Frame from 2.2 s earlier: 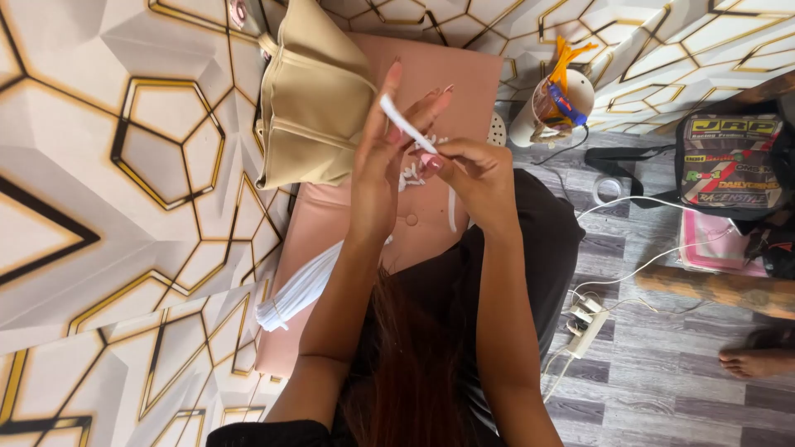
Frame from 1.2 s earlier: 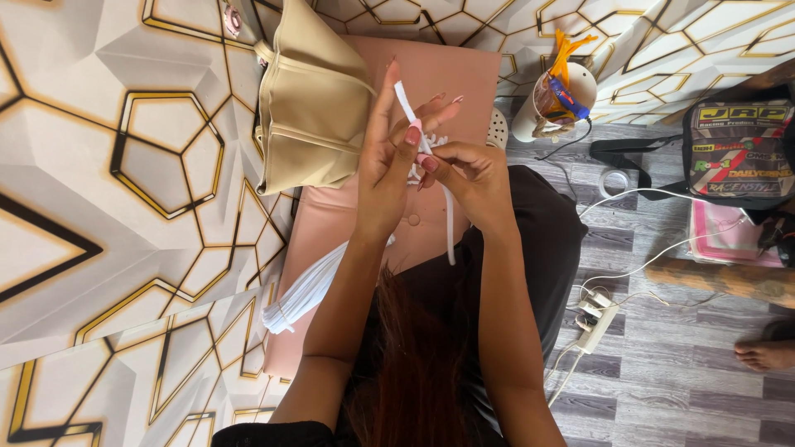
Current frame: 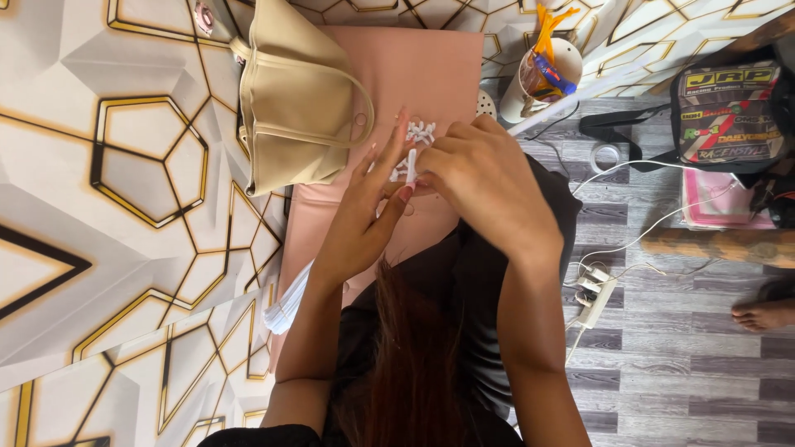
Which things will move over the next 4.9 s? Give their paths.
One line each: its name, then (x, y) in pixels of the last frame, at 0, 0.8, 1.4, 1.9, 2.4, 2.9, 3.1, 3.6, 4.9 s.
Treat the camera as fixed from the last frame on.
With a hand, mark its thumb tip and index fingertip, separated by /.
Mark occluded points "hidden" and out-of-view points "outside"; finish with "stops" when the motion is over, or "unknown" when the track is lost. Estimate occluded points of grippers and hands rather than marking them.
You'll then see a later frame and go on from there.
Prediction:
white fabric strip: (411, 174) (387, 173) (403, 175) (389, 171) (408, 198) (387, 166) (385, 170) (407, 196) (405, 209)
left hand: (408, 195)/(403, 124) (380, 168)/(341, 96) (406, 183)/(371, 107) (382, 170)/(340, 101) (405, 202)/(390, 121) (379, 169)/(334, 106) (376, 172)/(333, 102) (401, 194)/(392, 124) (402, 201)/(382, 118)
right hand: (421, 176)/(429, 182) (401, 197)/(397, 185) (424, 164)/(427, 156) (415, 204)/(406, 183) (430, 185)/(431, 175) (410, 182)/(411, 171) (416, 208)/(401, 184) (432, 183)/(435, 170) (419, 201)/(426, 199)

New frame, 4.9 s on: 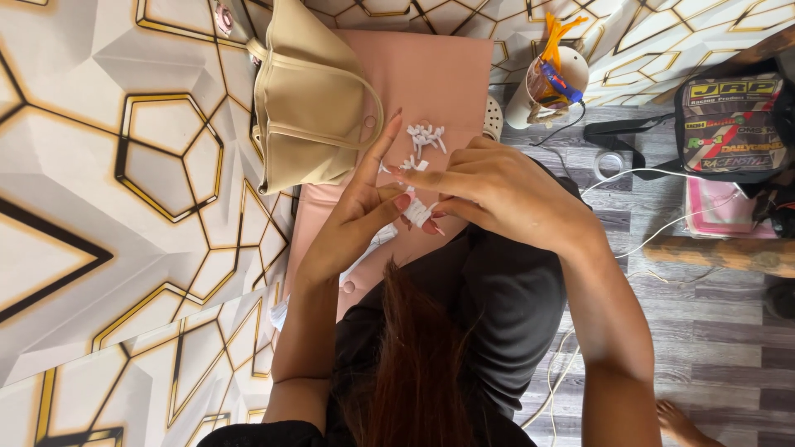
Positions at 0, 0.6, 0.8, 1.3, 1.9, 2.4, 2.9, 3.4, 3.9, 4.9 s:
white fabric strip: (416, 211) (412, 212) (416, 216) (420, 223) (437, 188) (438, 203) (452, 200) (464, 185) (467, 205) (443, 226)
left hand: (414, 203)/(396, 121) (407, 193)/(421, 144) (415, 198)/(434, 152) (416, 194)/(437, 148) (452, 208)/(484, 193) (414, 177)/(439, 137) (437, 230)/(442, 164) (455, 265)/(455, 167) (449, 325)/(492, 251) (414, 317)/(443, 278)
right hand: (430, 204)/(438, 201) (441, 211)/(426, 199) (447, 219)/(446, 217) (441, 218)/(449, 231) (448, 181)/(450, 201) (459, 210)/(461, 198) (460, 183)/(467, 201) (438, 211)/(437, 185) (454, 223)/(448, 203) (446, 247)/(438, 227)

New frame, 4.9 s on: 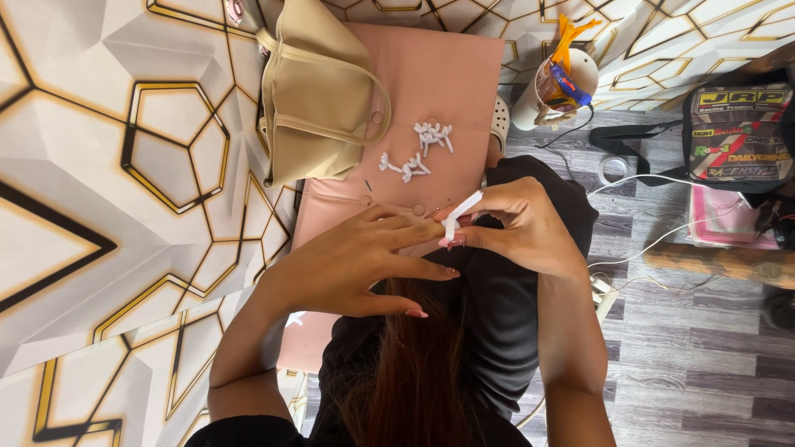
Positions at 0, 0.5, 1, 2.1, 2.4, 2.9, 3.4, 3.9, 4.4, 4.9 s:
white fabric strip: (451, 225) (479, 233) (490, 218) (475, 212) (463, 199) (459, 198) (451, 189) (452, 191) (453, 184) (457, 192)
left hand: (419, 315)/(449, 276) (433, 356)/(479, 295) (464, 223)/(489, 213) (462, 218)/(471, 218) (451, 211)/(459, 200) (455, 219)/(452, 202) (449, 209)/(438, 197) (454, 199)/(447, 189) (452, 194)/(443, 178) (448, 194)/(443, 180)
right hand: (452, 245)/(445, 225) (473, 256)/(466, 225) (479, 231)/(483, 206) (484, 222)/(490, 211) (464, 217)/(486, 203) (461, 211)/(479, 198) (453, 198)/(469, 183) (457, 186)/(459, 188) (457, 185)/(456, 189) (462, 198)/(459, 195)

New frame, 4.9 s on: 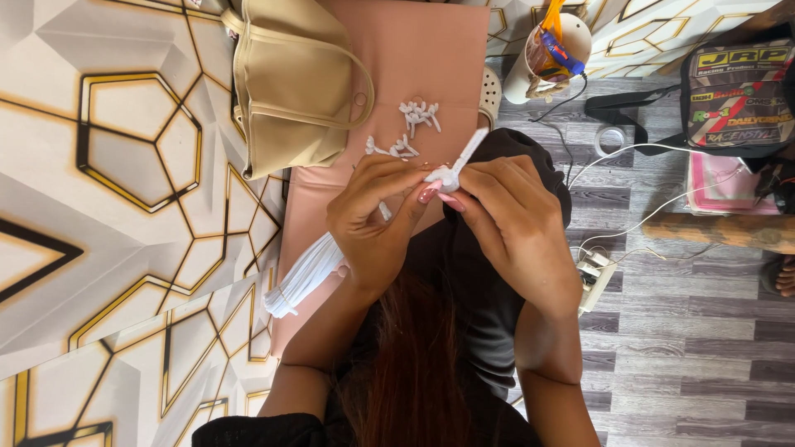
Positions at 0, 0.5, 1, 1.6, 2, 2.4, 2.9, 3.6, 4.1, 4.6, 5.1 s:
white fabric strip: (445, 179) (450, 187) (461, 185) (465, 203) (471, 211) (460, 222) (458, 228) (463, 234) (461, 224) (464, 234) (473, 232)
left hand: (435, 182)/(429, 168) (442, 189)/(435, 178) (453, 194)/(452, 191) (457, 205)/(458, 189) (458, 221)/(463, 201) (455, 229)/(457, 208) (456, 232)/(460, 214) (452, 241)/(452, 222) (451, 230)/(448, 211) (454, 238)/(459, 222) (458, 239)/(481, 223)
right hand: (449, 186)/(447, 183) (452, 189)/(458, 174) (466, 181)/(466, 181) (473, 206)/(474, 206) (470, 224)/(479, 196) (465, 228)/(469, 214) (477, 216)/(468, 223) (487, 232)/(465, 194) (486, 230)/(461, 190) (497, 240)/(480, 223) (514, 248)/(490, 236)

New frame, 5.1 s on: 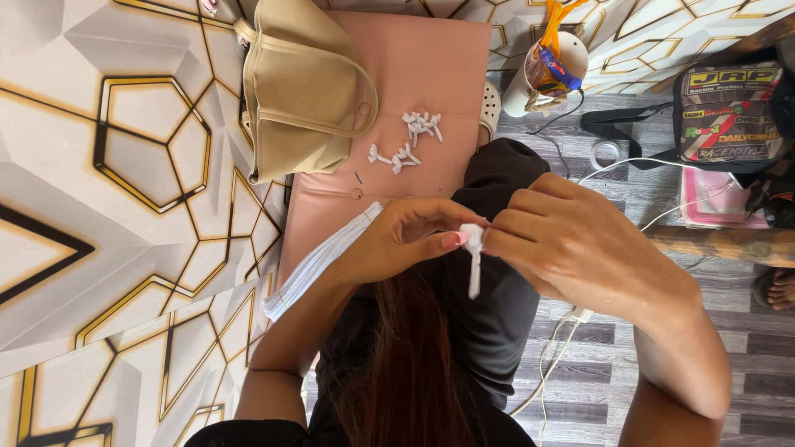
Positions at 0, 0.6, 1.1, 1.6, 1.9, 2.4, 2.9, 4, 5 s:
white fabric strip: (472, 237) (475, 244) (472, 273) (467, 260) (465, 269) (455, 283) (457, 280) (458, 293) (468, 235)
left hand: (457, 244)/(480, 228) (463, 253)/(475, 235) (470, 286)/(460, 273) (470, 290)/(462, 257) (467, 290)/(455, 272) (444, 301)/(440, 288) (443, 291)/(443, 282) (453, 292)/(442, 298) (465, 217)/(464, 235)
right hand: (512, 253)/(488, 241) (508, 249)/(502, 252) (498, 280)/(500, 279) (496, 257)/(488, 254) (491, 269)/(491, 268) (475, 278)/(502, 285) (481, 278)/(494, 282) (476, 309)/(488, 310) (486, 226)/(484, 240)

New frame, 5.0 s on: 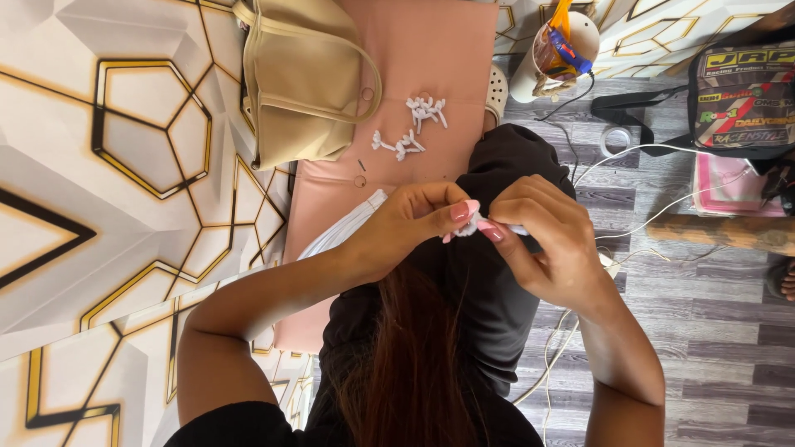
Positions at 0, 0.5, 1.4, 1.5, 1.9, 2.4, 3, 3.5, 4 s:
white fabric strip: (471, 225) (472, 250) (458, 245) (458, 230) (449, 230) (448, 234) (448, 215) (448, 235) (449, 212)
left hand: (468, 206)/(467, 224) (467, 259)/(459, 257) (456, 220)/(452, 247) (451, 203)/(447, 235) (446, 243)/(441, 237) (446, 252)/(448, 241) (444, 206)/(443, 216) (447, 222)/(443, 234) (445, 224)/(442, 223)
right hand: (490, 215)/(488, 229) (468, 259)/(476, 225) (466, 255)/(462, 254) (466, 237)/(469, 233) (454, 233)/(460, 238) (467, 226)/(465, 247) (462, 217)/(461, 202) (467, 223)/(458, 236) (462, 219)/(467, 200)

